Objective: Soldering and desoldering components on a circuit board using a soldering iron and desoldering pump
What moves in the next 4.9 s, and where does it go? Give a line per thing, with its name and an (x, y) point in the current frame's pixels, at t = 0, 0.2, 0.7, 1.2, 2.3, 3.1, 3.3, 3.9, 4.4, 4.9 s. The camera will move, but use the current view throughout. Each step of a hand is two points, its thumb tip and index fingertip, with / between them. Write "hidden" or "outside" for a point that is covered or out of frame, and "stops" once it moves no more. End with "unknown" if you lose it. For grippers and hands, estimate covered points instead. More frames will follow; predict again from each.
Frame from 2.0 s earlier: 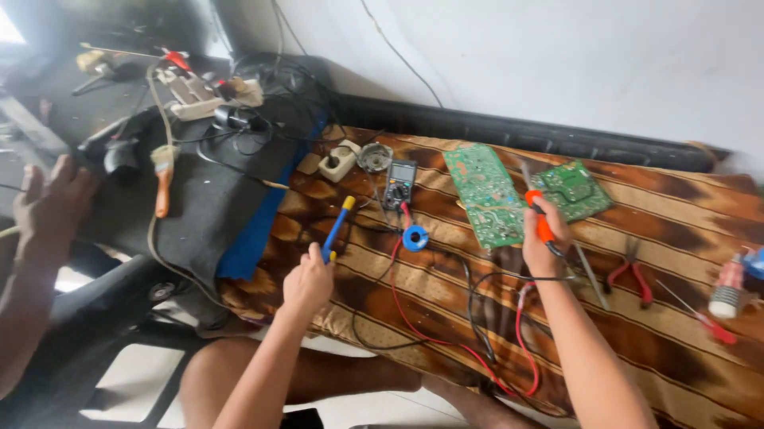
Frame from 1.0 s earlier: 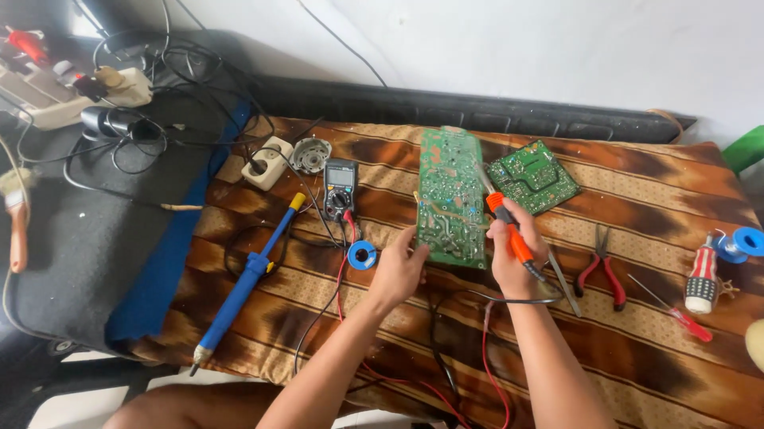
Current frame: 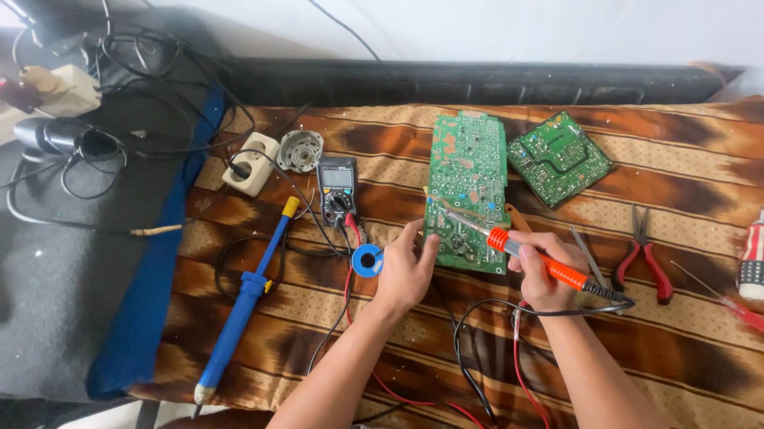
orange soldering iron: (511, 247) (507, 247) (499, 254) (502, 245) (514, 244) (503, 242) (519, 240) (535, 225) (520, 207) (521, 208)
left hand: (431, 238)/(430, 224) (432, 239)/(430, 224) (430, 239)/(430, 224) (429, 239)/(431, 225) (432, 241)/(432, 226) (433, 242)/(432, 223) (434, 241)/(432, 224) (431, 217)/(426, 215) (433, 215)/(441, 209) (439, 216)/(443, 216)
right hand: (524, 244)/(511, 239) (522, 246)/(510, 241) (504, 258)/(494, 248) (510, 254)/(494, 238) (531, 239)/(516, 233) (516, 240)/(502, 234) (535, 236)/(518, 229) (554, 218)/(534, 210) (521, 215)/(519, 194) (540, 215)/(526, 193)

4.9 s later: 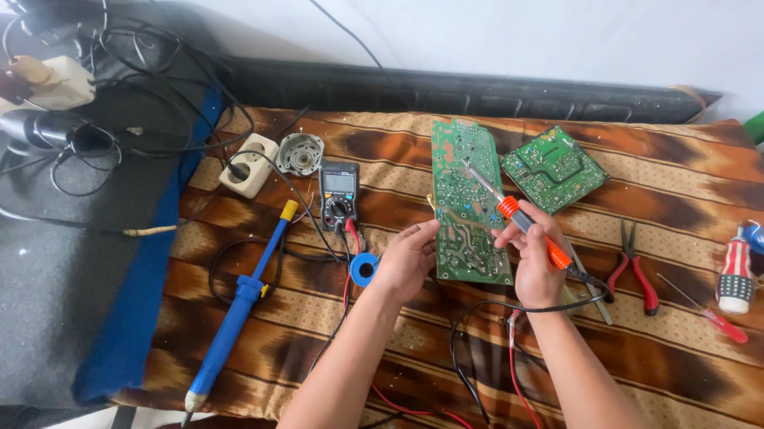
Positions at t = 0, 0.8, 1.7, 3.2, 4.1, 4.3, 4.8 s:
orange soldering iron: (519, 218) (538, 215) (545, 212) (540, 223) (527, 224) (512, 230) (500, 234)
long green circuit board: (469, 203) (480, 193) (488, 191) (464, 196) (462, 198) (455, 199) (446, 201)
left hand: (438, 223)/(441, 224) (471, 248)/(466, 209) (476, 260)/(477, 212) (467, 243)/(481, 230) (468, 247)/(476, 222) (457, 244)/(466, 231) (445, 236)/(451, 238)
right hand: (537, 225)/(523, 204) (530, 227)/(531, 211) (540, 223)/(542, 209) (498, 256)/(538, 218) (489, 260)/(521, 221) (479, 266)/(504, 227) (468, 267)/(491, 231)

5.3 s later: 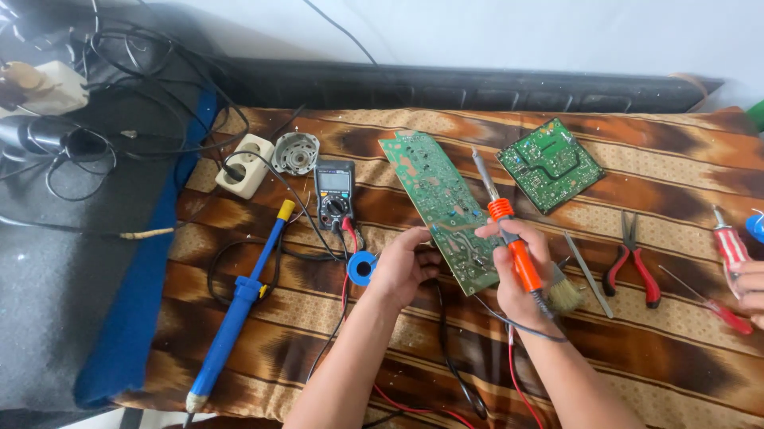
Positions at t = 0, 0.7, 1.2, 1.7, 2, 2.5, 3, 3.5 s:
orange soldering iron: (506, 226) (498, 276) (223, 344) outside (16, 420) outside (159, 240) (291, 201)
long green circuit board: (441, 210) (438, 235) (430, 234) stops
blue solder spool: (363, 268) (363, 268) (363, 268) (363, 268) (355, 275) (349, 312) stops
left hand: (433, 233)/(435, 230) (421, 292)/(411, 271) (226, 369)/(261, 343) outside outside/(65, 412) outside/(43, 417) (157, 258)/(180, 261) (297, 208)/(285, 208)
right hand: (500, 249)/(507, 222) (473, 299)/(483, 280) outside/(347, 426) (416, 283)/(423, 283) (350, 302)/(350, 250) (406, 278)/(400, 269) outside outside

